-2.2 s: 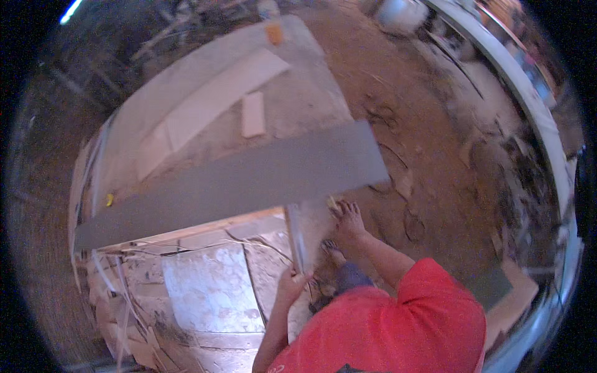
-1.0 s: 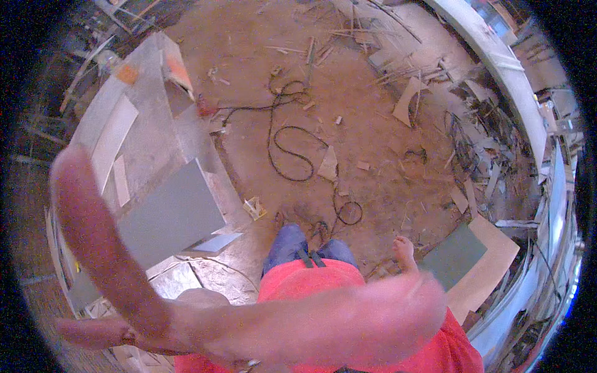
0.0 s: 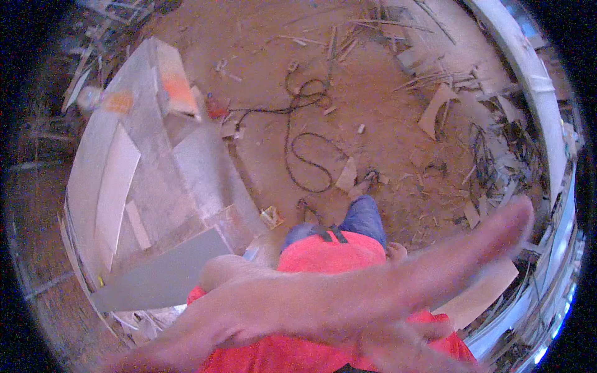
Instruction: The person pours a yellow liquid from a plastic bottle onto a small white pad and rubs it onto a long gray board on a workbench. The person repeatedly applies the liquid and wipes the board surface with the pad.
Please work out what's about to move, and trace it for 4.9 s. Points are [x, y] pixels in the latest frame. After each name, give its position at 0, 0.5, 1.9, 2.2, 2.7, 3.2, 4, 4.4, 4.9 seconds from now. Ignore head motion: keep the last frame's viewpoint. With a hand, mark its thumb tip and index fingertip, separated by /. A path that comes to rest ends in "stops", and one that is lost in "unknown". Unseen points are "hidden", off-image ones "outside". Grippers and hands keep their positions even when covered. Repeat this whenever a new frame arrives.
plastic bottle of yellow liquid: [104, 100] [104, 100] [104, 100] [104, 100] [104, 100] [104, 100] [119, 109] [133, 203] [123, 210]
small white square pad: [74, 90] [74, 90] [74, 90] [74, 90] [74, 90] [74, 90] [78, 113] [65, 209] [51, 247]
right hand: [384, 247]/[384, 245] [442, 177]/[443, 172] unknown

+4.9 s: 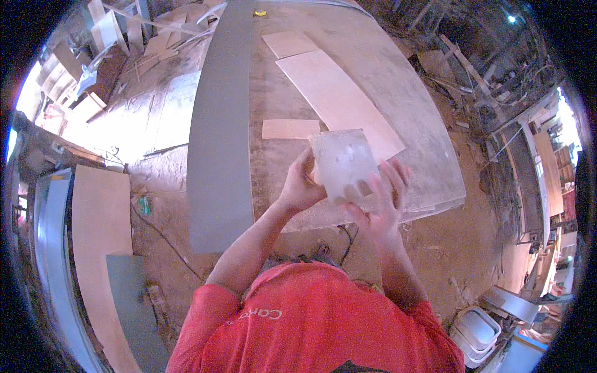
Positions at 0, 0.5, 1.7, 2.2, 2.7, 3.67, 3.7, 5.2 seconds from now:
small white square pad: [345, 166] [408, 135] [450, 181] [423, 307] hidden [73, 291] [70, 284] [68, 125]
left hand: [340, 187]/[329, 148] [339, 178]/[322, 150] [370, 212]/[365, 211] [308, 228]/[306, 224] [192, 309]/[194, 312] [115, 292]/[117, 289] [108, 288]/[111, 285] [92, 151]/[95, 148]
right hand: [353, 194]/[373, 173] [405, 127]/[415, 127] [408, 180]/[401, 162] [365, 220]/[365, 206] [215, 309]/[214, 297] [102, 275]/[104, 259] [102, 271]/[107, 255] [102, 147]/[105, 149]

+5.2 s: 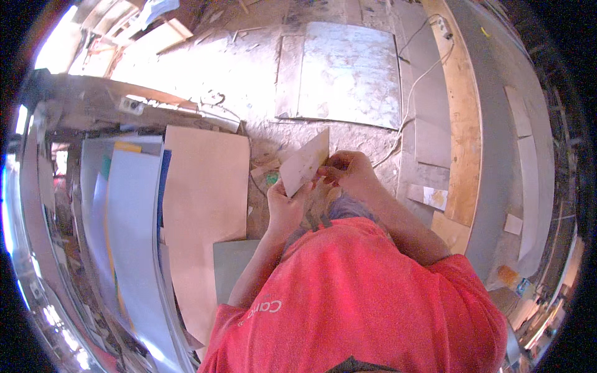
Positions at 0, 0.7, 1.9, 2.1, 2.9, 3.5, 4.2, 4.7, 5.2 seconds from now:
small white square pad: [305, 162] [375, 88] [382, 53] [390, 53] [378, 21] [371, 38] [357, 41] [353, 37] [363, 48]
left hand: [309, 182]/[309, 172] [368, 107]/[374, 96] [378, 48]/[391, 62] [388, 44]/[404, 65] [362, 2]/[393, 29] [364, 24]/[384, 44] [326, 4]/[377, 39] [343, 25]/[370, 42] [355, 38]/[373, 60]
right hand: [322, 171]/[325, 172] [375, 105]/[380, 104] [388, 74]/[393, 76] [395, 76]/[399, 77] [388, 47]/[397, 49] [377, 58]/[383, 59] [379, 57]/[382, 56] [357, 51]/[363, 47] [357, 55]/[361, 49]

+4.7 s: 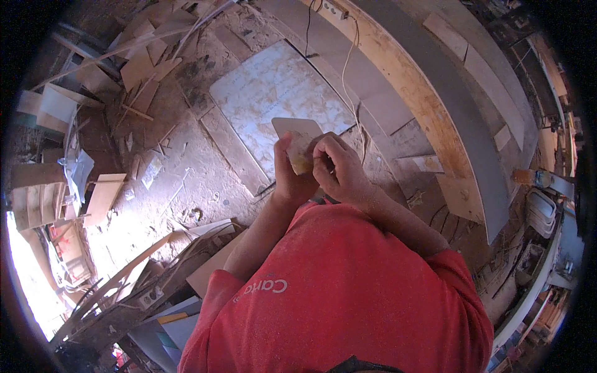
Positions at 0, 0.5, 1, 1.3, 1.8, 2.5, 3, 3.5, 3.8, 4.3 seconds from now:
small white square pad: [298, 142] [312, 139] [308, 125] [305, 121] [304, 115] [334, 122] [401, 128] [468, 182] [477, 202] [485, 207]
left hand: [279, 136]/[316, 132] [300, 140]/[325, 138] [298, 124]/[320, 122] [306, 123]/[311, 110] [308, 114]/[310, 105] [352, 127]/[333, 98] [403, 126]/[412, 126] [465, 186]/[466, 179] [480, 203]/[478, 200] [495, 195]/[487, 202]
right hand: [317, 160]/[319, 151] [316, 160]/[315, 150] [313, 157]/[317, 141] [319, 150]/[320, 149] [338, 125]/[332, 131] [346, 164]/[347, 154] [450, 174]/[441, 170] [460, 205]/[459, 202] [461, 219]/[458, 219] [476, 220]/[472, 217]

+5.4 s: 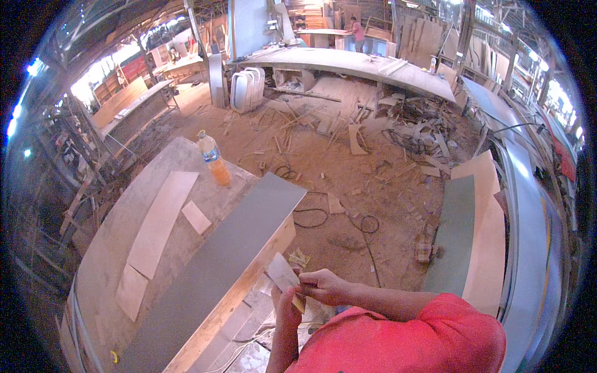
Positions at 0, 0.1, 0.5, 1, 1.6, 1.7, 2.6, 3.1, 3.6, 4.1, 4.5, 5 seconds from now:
small white square pad: [285, 278] [288, 278] [303, 266] [301, 214] [291, 165] [289, 163] [303, 169] [319, 164] [322, 165] [316, 160] [301, 155] [297, 159]
left hand: [288, 288]/[291, 270] [296, 288]/[292, 268] [323, 282]/[303, 258] [296, 219]/[307, 204] [287, 168]/[295, 158] [291, 166]/[291, 158] [321, 180]/[292, 157] [334, 178]/[304, 151] [336, 179]/[306, 152] [331, 174]/[301, 149] [320, 166]/[288, 148] [312, 159]/[278, 150]
right hand: [295, 290]/[292, 283] [296, 287]/[294, 275] [314, 287]/[317, 281] [335, 233]/[342, 233] [312, 182]/[305, 175] [312, 183]/[305, 177] [325, 192]/[323, 191] [333, 183]/[333, 184] [339, 179]/[337, 183] [331, 186]/[331, 185] [326, 179]/[322, 178] [326, 164]/[322, 165]

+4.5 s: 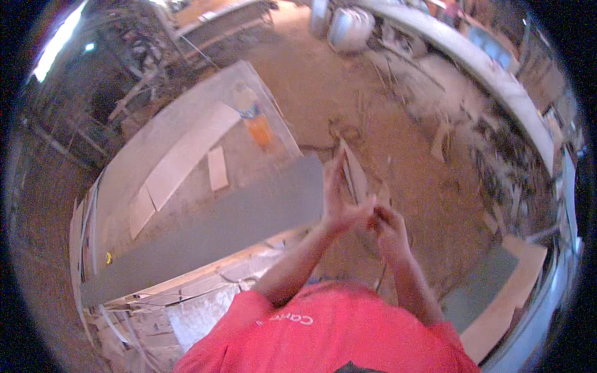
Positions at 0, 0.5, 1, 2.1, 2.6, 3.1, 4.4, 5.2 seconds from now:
small white square pad: [354, 173] [347, 172] [359, 178] [346, 166] [360, 187] [362, 193] [340, 202] [354, 227]
left hand: [370, 198]/[341, 154] [365, 183]/[331, 146] [376, 202]/[347, 154] [328, 162]/[362, 146] [344, 193]/[378, 171] [341, 188]/[384, 180] [320, 216]/[321, 215] [325, 211]/[326, 216]
right hand: [367, 216]/[363, 213] [378, 200]/[373, 197] [373, 203]/[373, 205] [387, 206]/[378, 220] [366, 211]/[367, 220] [382, 213]/[378, 216] [348, 210]/[359, 199] [354, 234]/[359, 234]

